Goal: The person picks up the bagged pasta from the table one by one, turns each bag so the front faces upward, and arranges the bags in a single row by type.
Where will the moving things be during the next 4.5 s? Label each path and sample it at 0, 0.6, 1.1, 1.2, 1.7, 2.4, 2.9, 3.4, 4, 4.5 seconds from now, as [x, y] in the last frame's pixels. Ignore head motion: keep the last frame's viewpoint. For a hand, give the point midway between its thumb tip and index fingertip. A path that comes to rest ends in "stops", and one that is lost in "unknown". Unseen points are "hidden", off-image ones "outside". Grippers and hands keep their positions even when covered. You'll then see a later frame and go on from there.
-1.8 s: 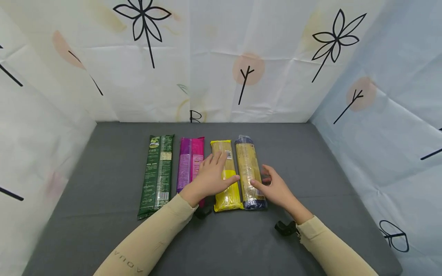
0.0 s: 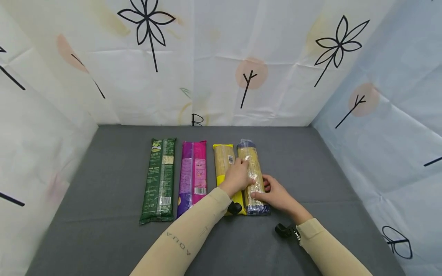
clear and navy spaghetti bag: [252, 174] [253, 173] [251, 172] [252, 173] [246, 167] [241, 168] [244, 168] [249, 169] [264, 166] [265, 169]
left hand: [251, 171] [252, 170] [251, 162] [250, 161] [243, 157] [235, 157] [238, 154] [242, 158] [260, 177] [267, 189]
right hand: [254, 186] [252, 190] [254, 184] [254, 183] [253, 182] [249, 182] [254, 179] [256, 182] [270, 176] [274, 177]

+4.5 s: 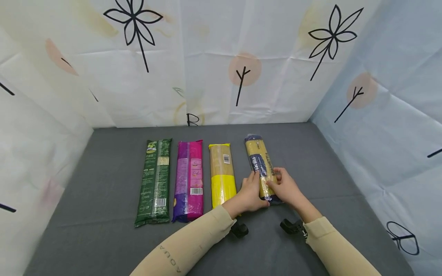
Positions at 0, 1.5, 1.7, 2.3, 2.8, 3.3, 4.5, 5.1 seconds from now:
clear and navy spaghetti bag: [262, 166] [267, 152] stops
left hand: [264, 187] [240, 156] [230, 151] [222, 148] [222, 152] [219, 152] [217, 144] [212, 139]
right hand: [271, 175] [264, 158] [254, 163] [233, 184] [230, 188] [229, 190] [227, 192] [235, 179]

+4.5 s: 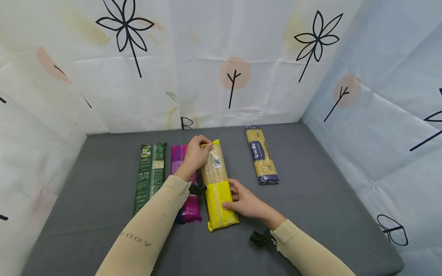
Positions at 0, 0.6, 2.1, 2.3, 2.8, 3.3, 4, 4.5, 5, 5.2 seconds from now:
yellow spaghetti bag: [218, 182] [222, 171] [217, 170] [217, 169] [213, 170] [212, 177] [221, 172] [240, 156] stops
left hand: [210, 145] [205, 140] [196, 157] [197, 156] [193, 152] [198, 150] [211, 154] [234, 168] stops
right hand: [221, 192] [229, 179] [226, 182] [226, 184] [221, 193] [224, 183] [229, 180] [244, 164] [241, 161] [242, 161]

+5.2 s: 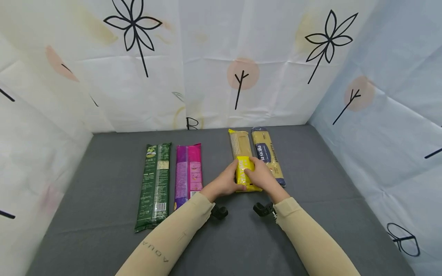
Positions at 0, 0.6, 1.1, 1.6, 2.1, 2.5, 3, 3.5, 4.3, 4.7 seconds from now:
left hand: [242, 173] [239, 180] [211, 171] [189, 165] [188, 152] [186, 150] [188, 154] [190, 153] [175, 143] [173, 144]
right hand: [247, 163] [245, 164] [234, 164] [207, 178] [198, 192] [196, 195] [195, 197] [196, 196] [197, 187] [200, 186]

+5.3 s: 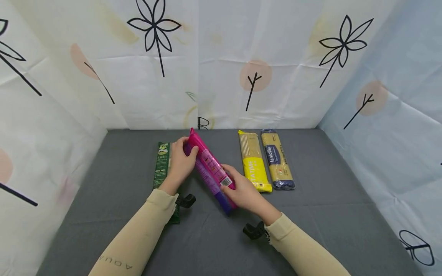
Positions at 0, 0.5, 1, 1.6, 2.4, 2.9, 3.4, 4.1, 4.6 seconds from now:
pink and purple spaghetti bag: [211, 171] [211, 161] [208, 161] [205, 160] [204, 163] [206, 169] [210, 169] [221, 164] [221, 163]
left hand: [192, 143] [191, 142] [186, 147] [184, 149] [181, 144] [184, 144] [196, 151] [215, 163] [213, 165]
right hand: [219, 177] [222, 173] [220, 173] [220, 177] [221, 178] [221, 176] [221, 175] [227, 169] [225, 172]

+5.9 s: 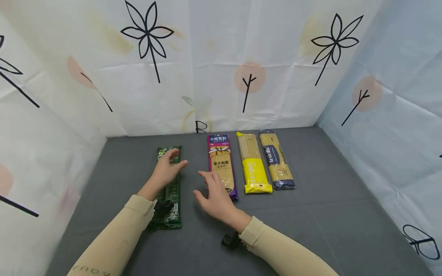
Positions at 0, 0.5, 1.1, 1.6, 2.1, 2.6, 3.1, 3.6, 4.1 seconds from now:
dark green spaghetti bag: [166, 186] [166, 186] [167, 190] [169, 195] [169, 191] [175, 185] [181, 176] [182, 166] [185, 159]
left hand: [181, 156] [170, 149] [168, 155] [166, 158] [162, 151] [163, 143] [165, 135] [163, 133] [165, 138]
right hand: [194, 183] [178, 190] [173, 197] [172, 200] [175, 196] [182, 190] [188, 181] [191, 178] [192, 180]

